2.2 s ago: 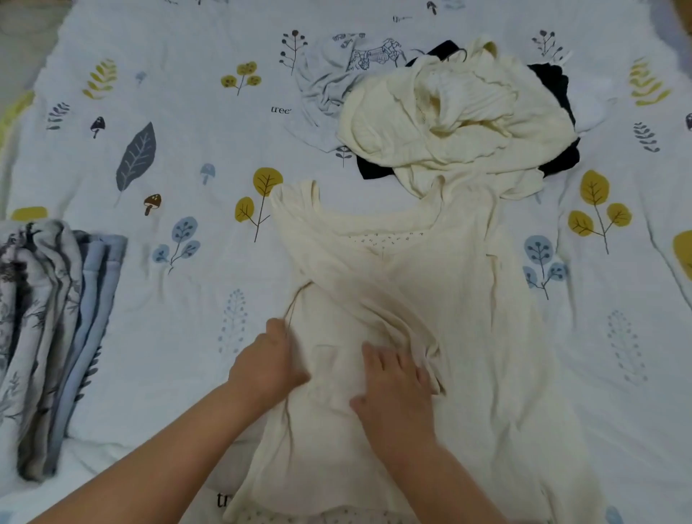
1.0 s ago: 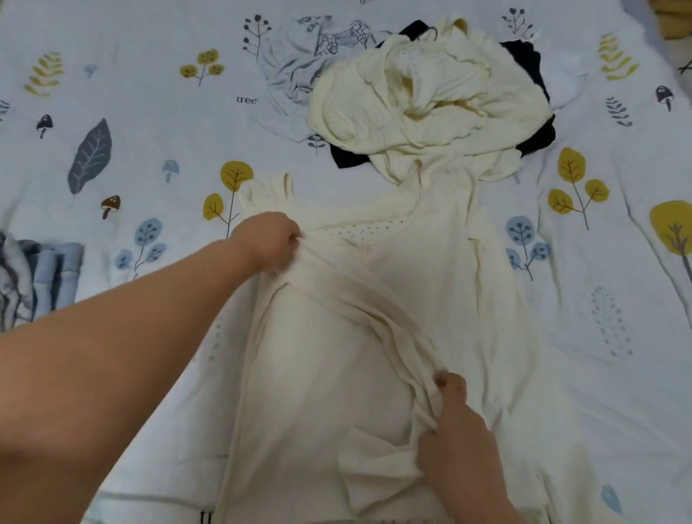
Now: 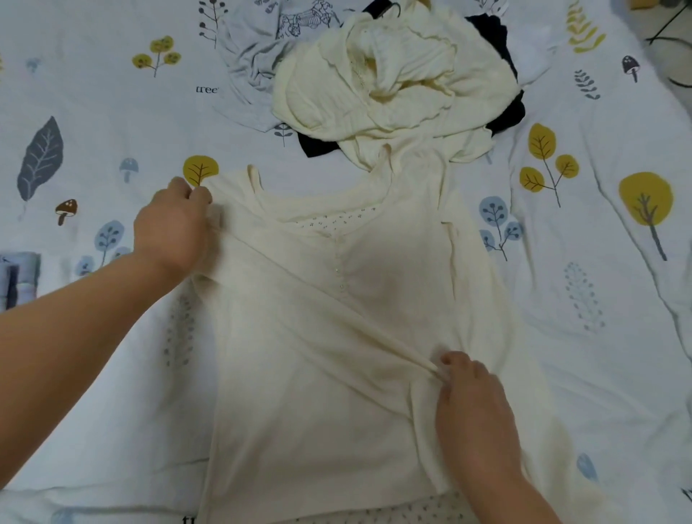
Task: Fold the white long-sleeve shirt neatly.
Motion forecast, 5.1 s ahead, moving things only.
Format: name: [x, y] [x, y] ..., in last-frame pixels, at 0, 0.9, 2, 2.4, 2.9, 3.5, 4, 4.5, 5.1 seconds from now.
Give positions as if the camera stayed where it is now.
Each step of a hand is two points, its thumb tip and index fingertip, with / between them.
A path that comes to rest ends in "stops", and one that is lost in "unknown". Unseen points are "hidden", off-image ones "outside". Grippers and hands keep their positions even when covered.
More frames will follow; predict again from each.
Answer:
cream long-sleeve shirt with dotted lining: [341, 340] [357, 338] [346, 346] [345, 352] [358, 344] [347, 330] [350, 325] [352, 328] [344, 341]
left hand: [189, 220]/[193, 201] [419, 370]/[428, 346] [367, 383]/[351, 397] [292, 379]/[281, 397] [258, 410]/[265, 402] [255, 403]/[252, 383] [264, 386]/[267, 372] [294, 387]/[295, 350] [199, 458]/[259, 386]
right hand: [461, 383]/[437, 359] [547, 383]/[540, 376] [421, 409]/[414, 420] [340, 421]/[332, 399] [436, 232]/[427, 226] [430, 200]/[431, 184] [472, 175]/[486, 177] [394, 236]/[405, 201] [501, 403]/[430, 349]

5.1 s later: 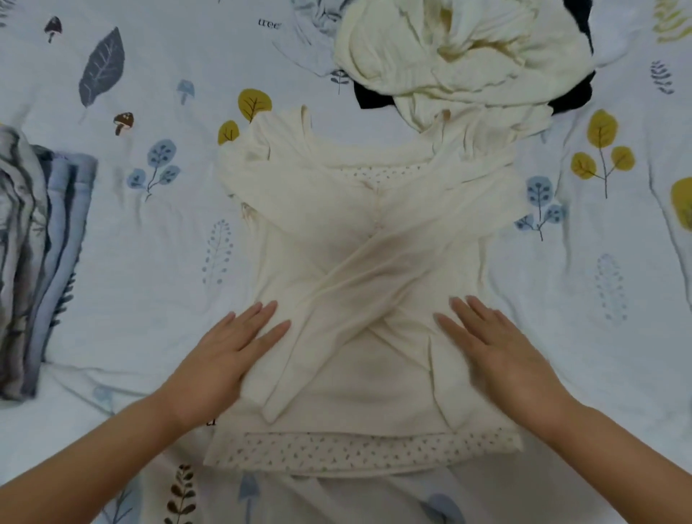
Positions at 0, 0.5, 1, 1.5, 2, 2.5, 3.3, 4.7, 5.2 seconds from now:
cream long-sleeve shirt with dotted lining: [368, 292] [374, 292] [367, 232] [373, 185] [372, 201] [369, 260] [361, 279] [368, 282] [312, 270]
left hand: [222, 369]/[285, 315] [264, 389]/[311, 389] [284, 209]/[284, 213] [270, 113]/[278, 108] [298, 261]/[328, 222] [267, 298]/[315, 291] [238, 195]/[235, 204] [357, 319]/[353, 290] [285, 230]/[315, 234]
right hand: [509, 371]/[451, 311] [485, 403]/[451, 383] [431, 243]/[439, 241] [475, 153]/[481, 143] [445, 301]/[421, 235] [480, 372]/[444, 326] [486, 195]/[490, 212] [471, 294]/[483, 301] [327, 273]/[330, 248]

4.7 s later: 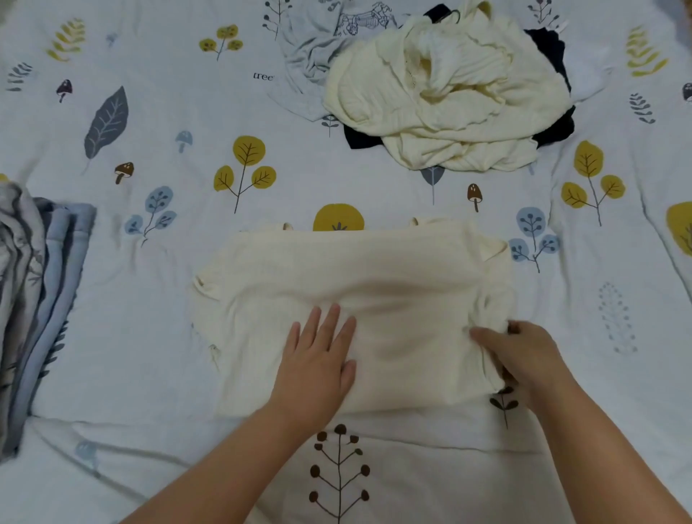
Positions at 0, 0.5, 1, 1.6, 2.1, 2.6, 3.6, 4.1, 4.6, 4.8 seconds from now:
cream long-sleeve shirt with dotted lining: [362, 319] [292, 312] [286, 320] [269, 323] [272, 327] [273, 329] outside outside outside outside
left hand: [350, 360]/[347, 328] [272, 273]/[303, 275] [281, 297]/[277, 260] [228, 321]/[192, 284] [272, 348]/[254, 311] [257, 323]/[227, 293] outside outside outside outside
right hand: [466, 330]/[479, 336] [312, 317]/[314, 293] [299, 397]/[284, 378] [321, 332]/[342, 291] [297, 365]/[317, 326] [300, 335]/[320, 305] outside/[2, 310] outside outside outside

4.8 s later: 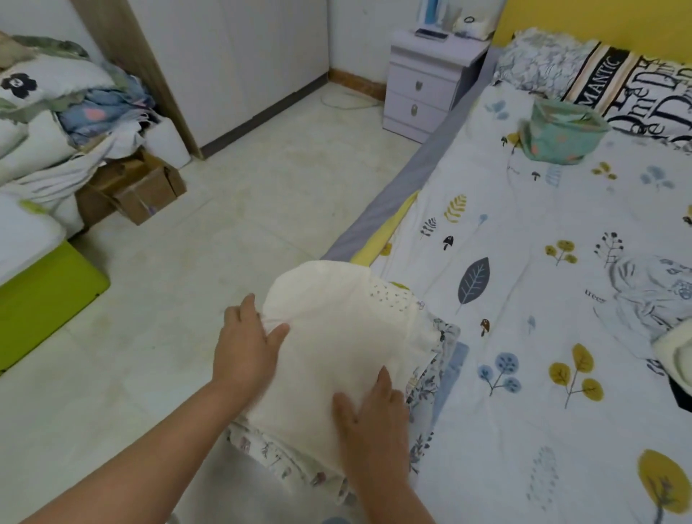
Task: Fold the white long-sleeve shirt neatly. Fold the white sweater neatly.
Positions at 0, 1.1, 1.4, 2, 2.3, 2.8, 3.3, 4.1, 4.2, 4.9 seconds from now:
cream long-sleeve shirt with dotted lining: [330, 354] [339, 342] stops
cream sweater with brown lacing: [677, 354] [677, 354] [677, 354] [677, 354] [677, 354] [677, 354] outside outside outside outside
left hand: [282, 324]/[252, 294] [405, 390]/[400, 353] [662, 509]/[619, 453] outside outside outside outside outside outside unknown
right hand: [341, 386]/[385, 354] [500, 477]/[482, 456] outside outside outside outside outside unknown

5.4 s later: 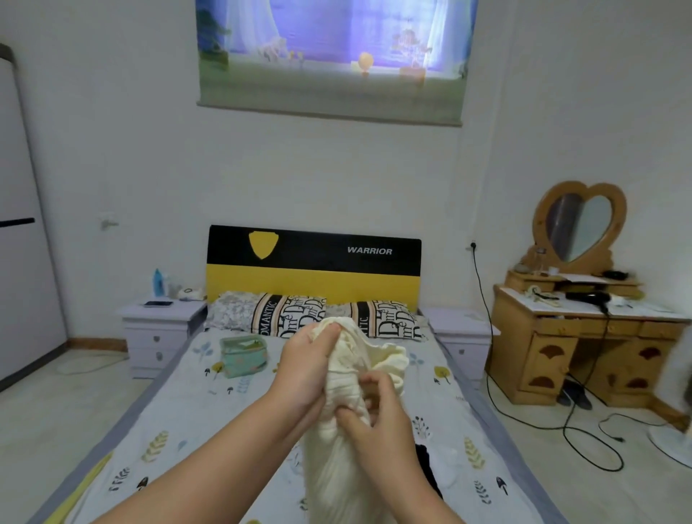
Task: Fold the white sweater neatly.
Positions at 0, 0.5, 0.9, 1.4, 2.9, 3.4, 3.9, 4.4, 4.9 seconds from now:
cream sweater with brown lacing: [346, 432] [356, 464] [346, 484] [322, 500] outside outside outside outside outside
left hand: [337, 329]/[346, 333] [292, 343]/[296, 351] [251, 359]/[250, 375] [272, 419]/[251, 404] [227, 347]/[210, 376] outside [268, 503]/[264, 512] outside outside
right hand: [332, 410]/[348, 381] [423, 403]/[414, 411] [479, 381]/[462, 381] [466, 384]/[458, 389] [484, 367]/[494, 398] outside [378, 495]/[380, 506] outside outside/[368, 506]

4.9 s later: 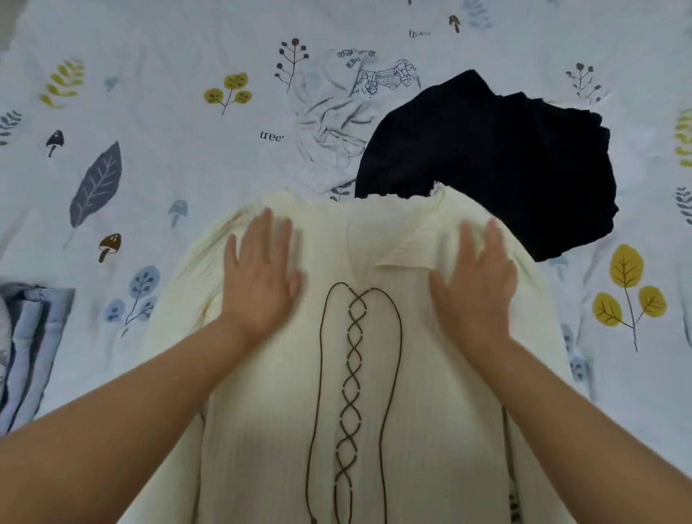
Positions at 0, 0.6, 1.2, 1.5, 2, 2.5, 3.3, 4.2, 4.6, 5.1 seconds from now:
cream sweater with brown lacing: [355, 367] [356, 400] [353, 423] [352, 420] outside [380, 423] [370, 409] [364, 398] [364, 397] [362, 392]
left hand: [297, 271]/[281, 225] [321, 445]/[307, 398] [230, 449]/[224, 428] [146, 431]/[134, 429] [254, 440]/[258, 426] [246, 409]/[247, 399] [251, 234]/[235, 245] [269, 258]/[255, 269] [282, 248]/[266, 227] [291, 276]/[268, 232]
right hand: [434, 266]/[470, 216] [366, 435]/[385, 398] [409, 383]/[426, 354] [384, 434]/[405, 383] outside/[193, 483] [357, 450]/[421, 411] [440, 510]/[427, 441] [415, 478]/[406, 490] [452, 453]/[449, 496] [488, 479]/[482, 468]

